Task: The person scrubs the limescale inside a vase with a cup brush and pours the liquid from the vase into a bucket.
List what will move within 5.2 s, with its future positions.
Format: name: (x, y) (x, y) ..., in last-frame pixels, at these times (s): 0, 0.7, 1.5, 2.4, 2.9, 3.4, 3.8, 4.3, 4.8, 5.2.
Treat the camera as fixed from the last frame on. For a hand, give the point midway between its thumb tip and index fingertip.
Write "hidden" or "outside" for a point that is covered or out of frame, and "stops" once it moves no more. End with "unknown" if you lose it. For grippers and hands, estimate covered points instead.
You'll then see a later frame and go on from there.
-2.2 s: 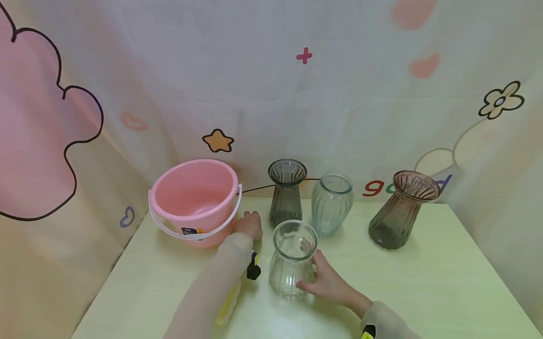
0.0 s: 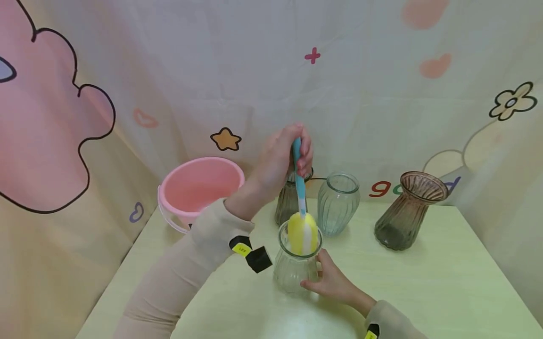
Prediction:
cup brush with blue handle and yellow sponge head: (302, 205) (302, 248) (304, 222) (299, 250) (297, 251) (302, 248) (302, 215) (303, 235) (302, 250) (302, 241)
left hand: (302, 142) (304, 201) (309, 174) (300, 201) (298, 203) (306, 200) (306, 170) (306, 188) (302, 203) (304, 192)

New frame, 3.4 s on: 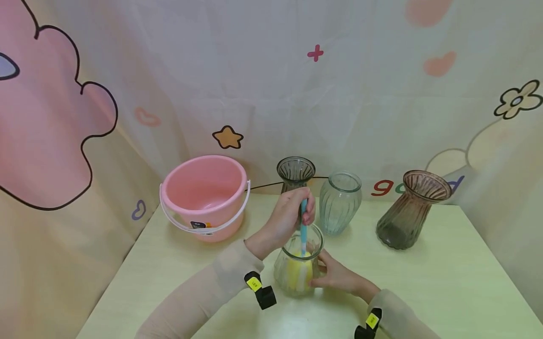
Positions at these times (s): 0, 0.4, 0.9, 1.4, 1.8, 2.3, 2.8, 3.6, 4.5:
cup brush with blue handle and yellow sponge head: (304, 247) (304, 214) (305, 234) (304, 248) (304, 240) (304, 227) (305, 248) (305, 250) (309, 228)
left hand: (308, 199) (309, 169) (308, 187) (304, 201) (306, 190) (305, 178) (306, 202) (308, 202) (318, 181)

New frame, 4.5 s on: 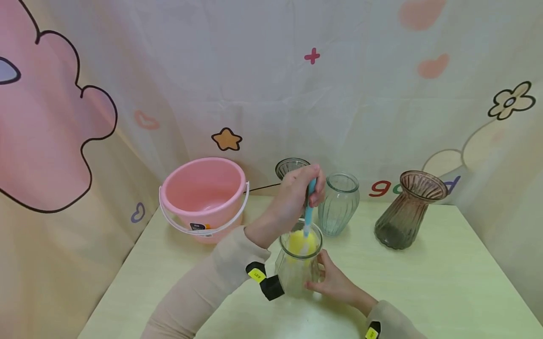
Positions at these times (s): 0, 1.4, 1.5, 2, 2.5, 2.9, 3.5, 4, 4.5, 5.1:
cup brush with blue handle and yellow sponge head: (307, 228) (302, 243) (302, 235) (302, 221) (304, 251) (304, 252) (305, 244) (306, 224) (305, 252) (304, 254)
left hand: (315, 181) (305, 194) (304, 186) (306, 172) (308, 204) (306, 205) (310, 195) (309, 176) (310, 205) (306, 206)

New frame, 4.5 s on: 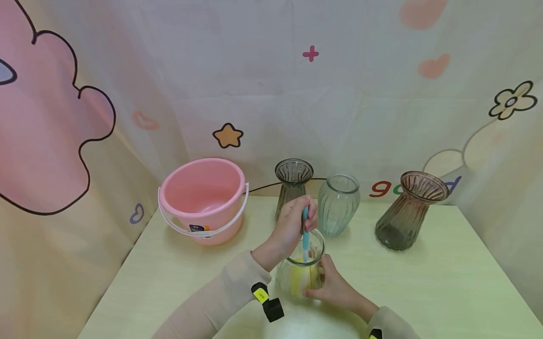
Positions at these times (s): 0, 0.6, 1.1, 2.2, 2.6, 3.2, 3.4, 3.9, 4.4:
cup brush with blue handle and yellow sponge head: (305, 254) (304, 256) (304, 230) (304, 254) (304, 255) (302, 221) (302, 231) (303, 254) (302, 258)
left hand: (310, 206) (306, 208) (306, 180) (305, 206) (306, 206) (301, 170) (303, 181) (305, 205) (306, 209)

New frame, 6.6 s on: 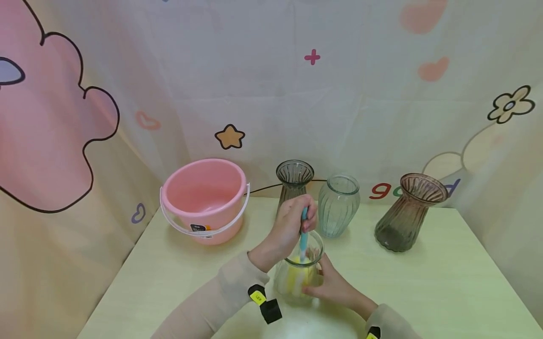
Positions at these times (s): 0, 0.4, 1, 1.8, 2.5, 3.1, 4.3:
cup brush with blue handle and yellow sponge head: (303, 254) (301, 230) (303, 252) (303, 258) (302, 239) (284, 188) (245, 249)
left hand: (308, 206) (307, 182) (306, 204) (307, 210) (304, 188) (269, 127) (271, 187)

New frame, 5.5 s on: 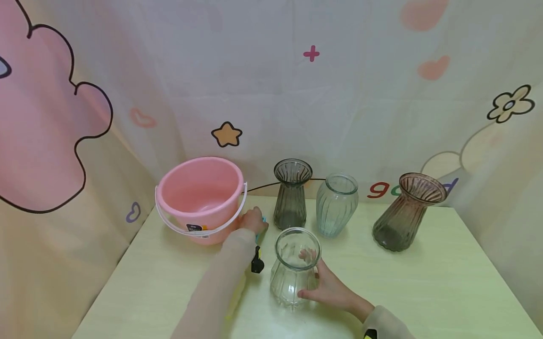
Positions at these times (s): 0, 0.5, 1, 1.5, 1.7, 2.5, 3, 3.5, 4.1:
clear colorless glass vase: (295, 269) (295, 269) (295, 269) (293, 264) (292, 253) (257, 178) (242, 162) (245, 147) (241, 154)
left hand: (265, 218) (268, 214) (268, 226) (240, 225) (218, 216) (165, 192) (169, 192) stops
right hand: (300, 264) (300, 263) (298, 261) (295, 259) (294, 247) (269, 185) (257, 167) (253, 149) (252, 156)

